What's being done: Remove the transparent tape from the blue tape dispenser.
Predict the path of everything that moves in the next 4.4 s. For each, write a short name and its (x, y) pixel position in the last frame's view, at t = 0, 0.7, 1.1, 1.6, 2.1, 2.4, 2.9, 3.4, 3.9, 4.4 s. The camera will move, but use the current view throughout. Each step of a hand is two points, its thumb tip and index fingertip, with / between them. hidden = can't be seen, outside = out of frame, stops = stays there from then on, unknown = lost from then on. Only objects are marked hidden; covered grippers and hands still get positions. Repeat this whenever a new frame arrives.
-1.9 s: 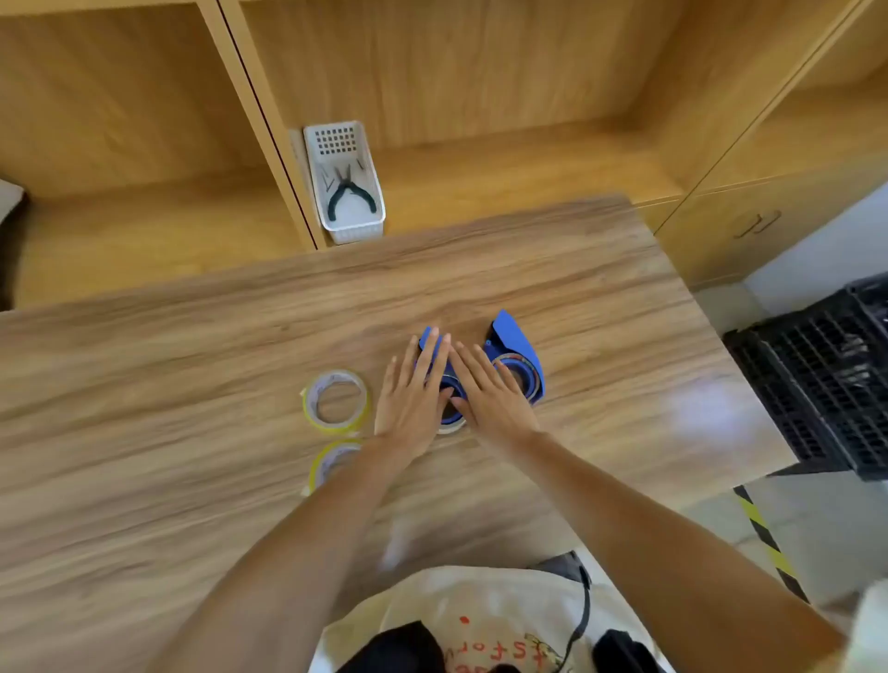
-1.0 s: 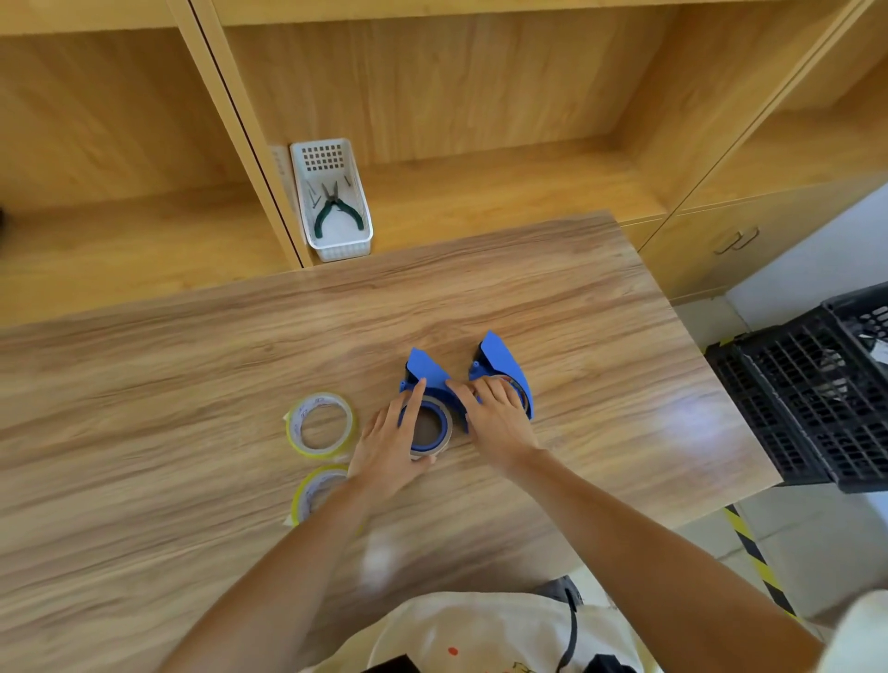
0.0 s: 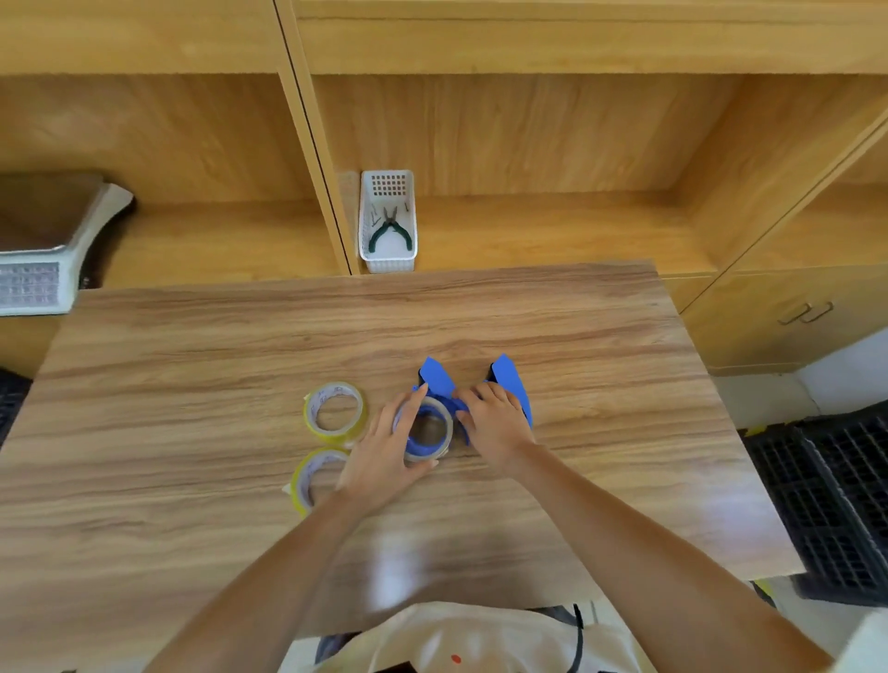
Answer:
blue tape dispenser: (509, 386) (512, 392) (504, 398) (506, 404) (505, 397) (504, 400) (509, 395) (507, 395) (515, 394) (515, 394)
transparent tape roll: (425, 429) (403, 522) stops
transparent tape roll with red print: hidden (495, 444) (503, 433) (503, 426) (505, 423) (503, 424) (510, 418) (510, 411) (432, 461) (401, 525)
left hand: (435, 462)/(421, 386) (427, 555)/(398, 475) (454, 524)/(433, 449) (503, 447)/(480, 378) (519, 444)/(497, 370) (516, 450)/(495, 376) (520, 444)/(510, 366) (521, 434)/(500, 362) (447, 499)/(419, 426) (420, 551)/(378, 492)
right hand: (462, 411)/(455, 391) (484, 415)/(482, 428) (493, 401)/(475, 394) (523, 394)/(512, 348) (523, 413)/(515, 365) (523, 411)/(517, 365) (541, 397)/(522, 360) (528, 387)/(516, 358) (475, 433)/(441, 402) (432, 482)/(409, 472)

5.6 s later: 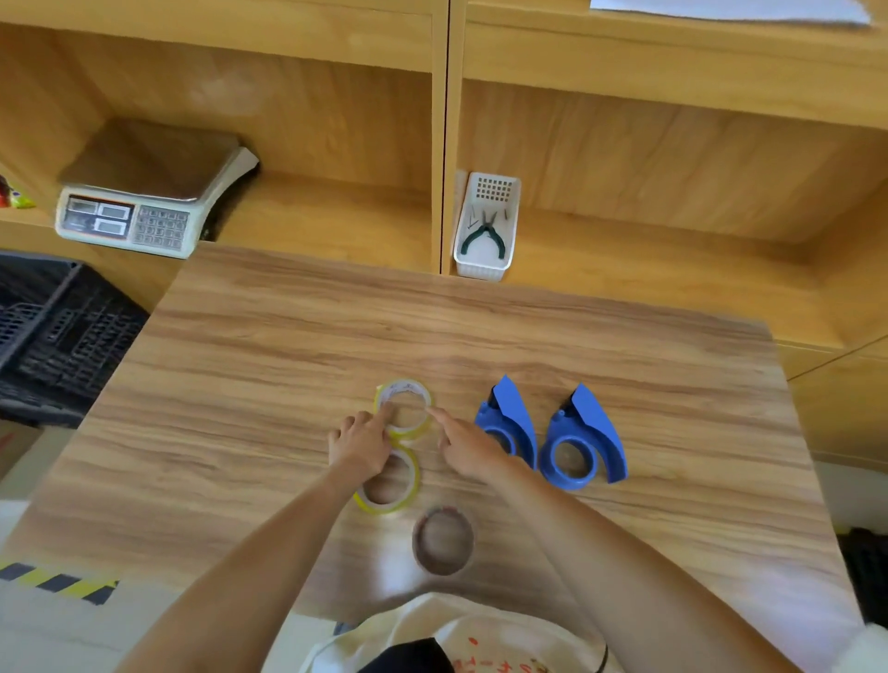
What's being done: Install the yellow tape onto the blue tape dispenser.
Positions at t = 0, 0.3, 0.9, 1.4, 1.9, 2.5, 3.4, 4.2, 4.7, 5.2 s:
yellow tape roll: (404, 409) (404, 408) (477, 420) (494, 450) stops
yellow tape roll: (387, 480) (387, 480) (387, 480) (387, 480) (387, 480) (387, 480) (386, 477) (393, 454) (495, 444) (583, 459)
left hand: (384, 433)/(388, 406) (379, 427)/(392, 418) (463, 444)/(457, 443) (479, 493)/(472, 473) (475, 470)/(476, 449) (470, 470)/(475, 449) (370, 457)/(373, 435) (373, 438)/(377, 424) (477, 422)/(481, 408) (606, 503)/(572, 409)
right hand: (445, 438)/(426, 403) (447, 435)/(425, 402) (512, 423)/(507, 429) (531, 470)/(517, 453) (534, 478)/(519, 448) (531, 462)/(516, 421) (413, 463)/(420, 450) (415, 448)/(431, 437) (521, 447)/(534, 437) (612, 461)/(628, 453)

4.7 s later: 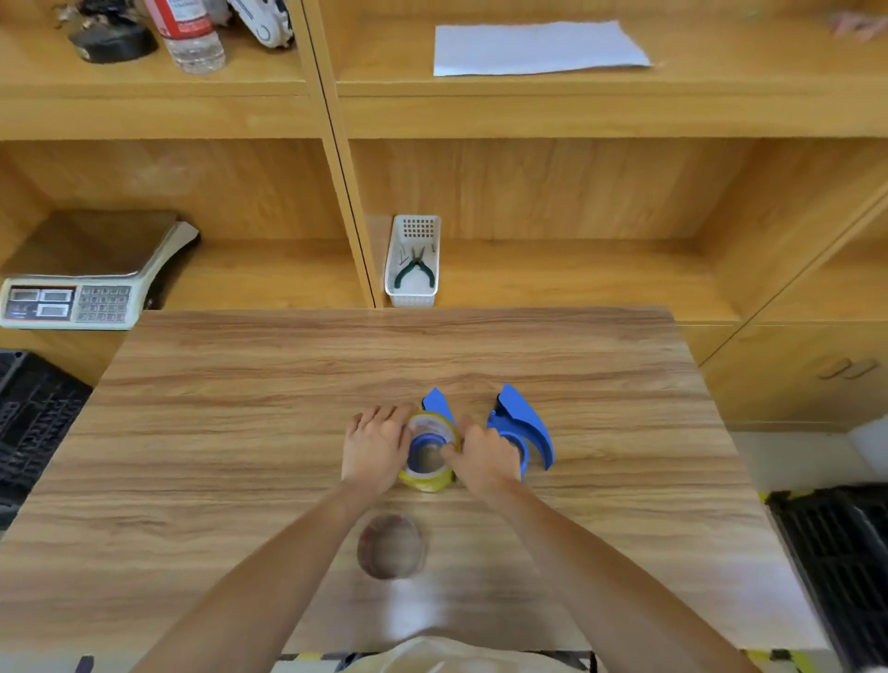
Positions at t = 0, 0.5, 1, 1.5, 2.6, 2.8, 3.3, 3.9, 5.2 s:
blue tape dispenser: (436, 416) (436, 416) (436, 416) (436, 416) (436, 416) (436, 416) (436, 416) (431, 430) (409, 392)
yellow tape roll: (427, 468) (427, 468) (427, 468) (427, 468) (427, 468) (427, 468) (427, 468) (430, 460) (402, 423)
yellow tape roll: (429, 447) (521, 447) (518, 448) (517, 449) (511, 456) (511, 458) (501, 459) stops
left hand: (406, 427)/(412, 416) (532, 482)/(497, 405) (513, 481)/(503, 404) (509, 487)/(512, 414) (492, 477)/(513, 456) (489, 490)/(500, 447) (412, 445)/(408, 417) (386, 427)/(389, 405) (391, 423)/(410, 409)
right hand: (448, 444)/(462, 435) (535, 445)/(552, 436) (533, 446)/(548, 436) (548, 422)/(555, 421) (538, 443)/(543, 435) (533, 439)/(532, 404) (472, 446)/(462, 409) (441, 440)/(451, 391) (409, 411)/(428, 371)

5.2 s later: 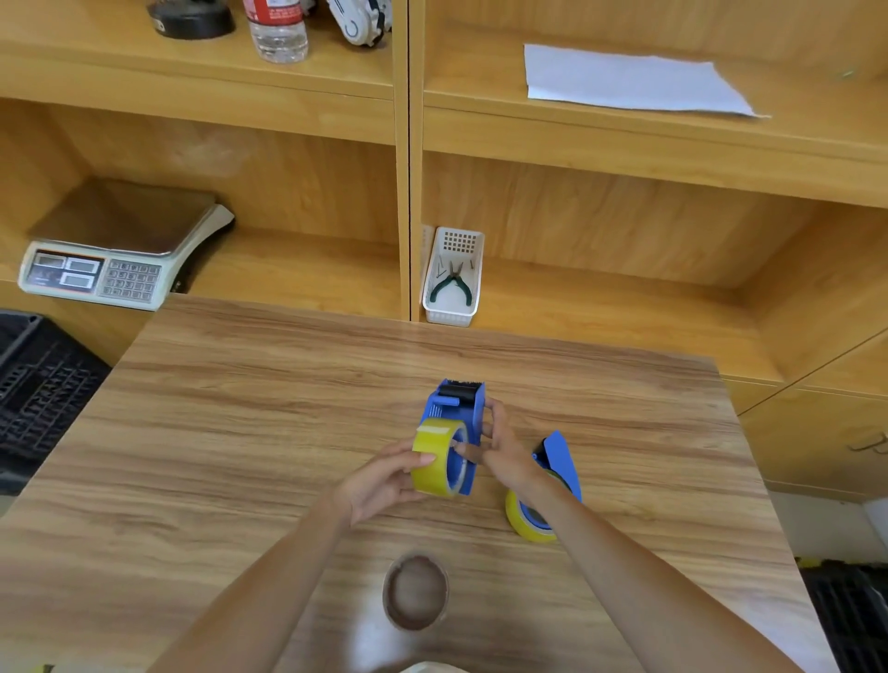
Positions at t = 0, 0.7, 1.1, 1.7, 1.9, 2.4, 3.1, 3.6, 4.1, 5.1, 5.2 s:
blue tape dispenser: (455, 427) (458, 434) (447, 433) (448, 433) (448, 434) (452, 442) (452, 448) (451, 450) (467, 459) stops
yellow tape roll: (441, 458) (445, 472) (443, 476) (443, 473) (443, 473) (450, 479) (450, 486) (449, 490) (462, 500) stops
left hand: (440, 463)/(452, 445) (449, 441)/(461, 466) (444, 443)/(459, 469) (448, 444)/(459, 466) (453, 446)/(460, 462) (460, 476)/(462, 470) (465, 476)/(463, 476) (465, 453)/(467, 466) (477, 495)/(476, 483) (468, 477)/(478, 485) (467, 483)/(477, 486)
right hand: (450, 446)/(471, 403) (467, 406)/(470, 412) (456, 416)/(460, 393) (454, 429)/(457, 423) (454, 428)/(459, 431) (465, 422)/(469, 434) (468, 414)/(468, 422) (472, 408)/(467, 411) (500, 392)/(495, 403) (513, 387)/(511, 398) (515, 384)/(513, 395)

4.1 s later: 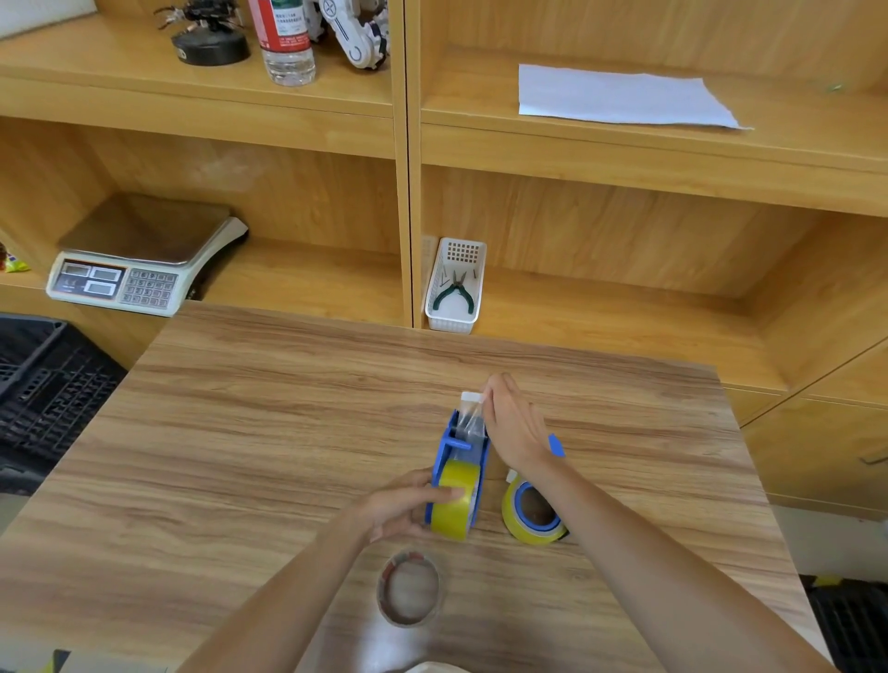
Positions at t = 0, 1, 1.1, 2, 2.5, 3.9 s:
yellow tape roll: (455, 498) (450, 496) (451, 495) (439, 490) (447, 472) (447, 497)
left hand: (468, 493)/(470, 483) (460, 474)/(471, 483) (459, 480)/(470, 485) (456, 470)/(460, 485) (453, 432)/(466, 452) (429, 489)/(424, 465)
right hand: (493, 393)/(488, 404) (507, 390)/(505, 400) (509, 387)/(507, 397) (489, 435)/(484, 433) (482, 399)/(473, 403) (444, 451)/(468, 437)

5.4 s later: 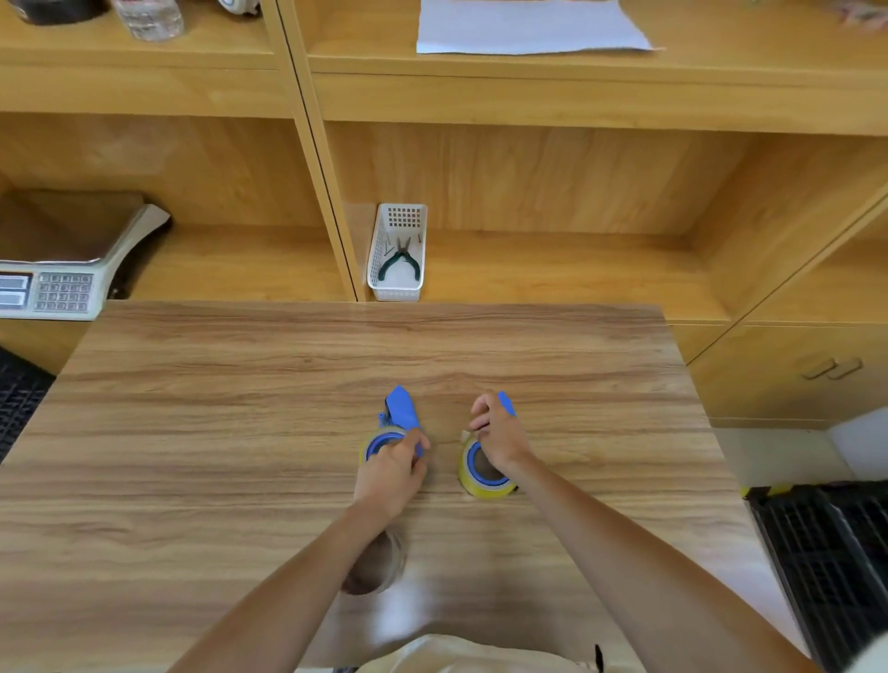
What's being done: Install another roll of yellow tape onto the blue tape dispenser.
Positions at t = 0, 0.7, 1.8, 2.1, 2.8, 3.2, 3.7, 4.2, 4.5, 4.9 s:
blue tape dispenser: (497, 440) (493, 439) (482, 418) (474, 422) (474, 428) (469, 431) (468, 432) (472, 433) (482, 428) (485, 440)
yellow tape roll: (488, 469) (486, 464) (476, 446) (470, 450) (472, 459) (469, 465) (471, 464) (477, 467) (489, 459) (494, 471)
left hand: (419, 457)/(425, 446) (466, 464)/(463, 436) (485, 424)/(498, 426) (480, 426)/(488, 425) (490, 437)/(497, 445) (477, 427)/(483, 439) (476, 421)/(464, 434) (485, 426)/(477, 441) (499, 429)/(505, 437) (512, 473)/(506, 463)
right hand: (490, 432)/(474, 419) (499, 462)/(527, 438) (491, 432)/(485, 439) (497, 407)/(485, 426) (494, 406)/(491, 416) (492, 404)/(489, 415) (498, 406)/(492, 391) (484, 416)/(490, 416) (494, 401)/(497, 409) (502, 391)/(502, 397)

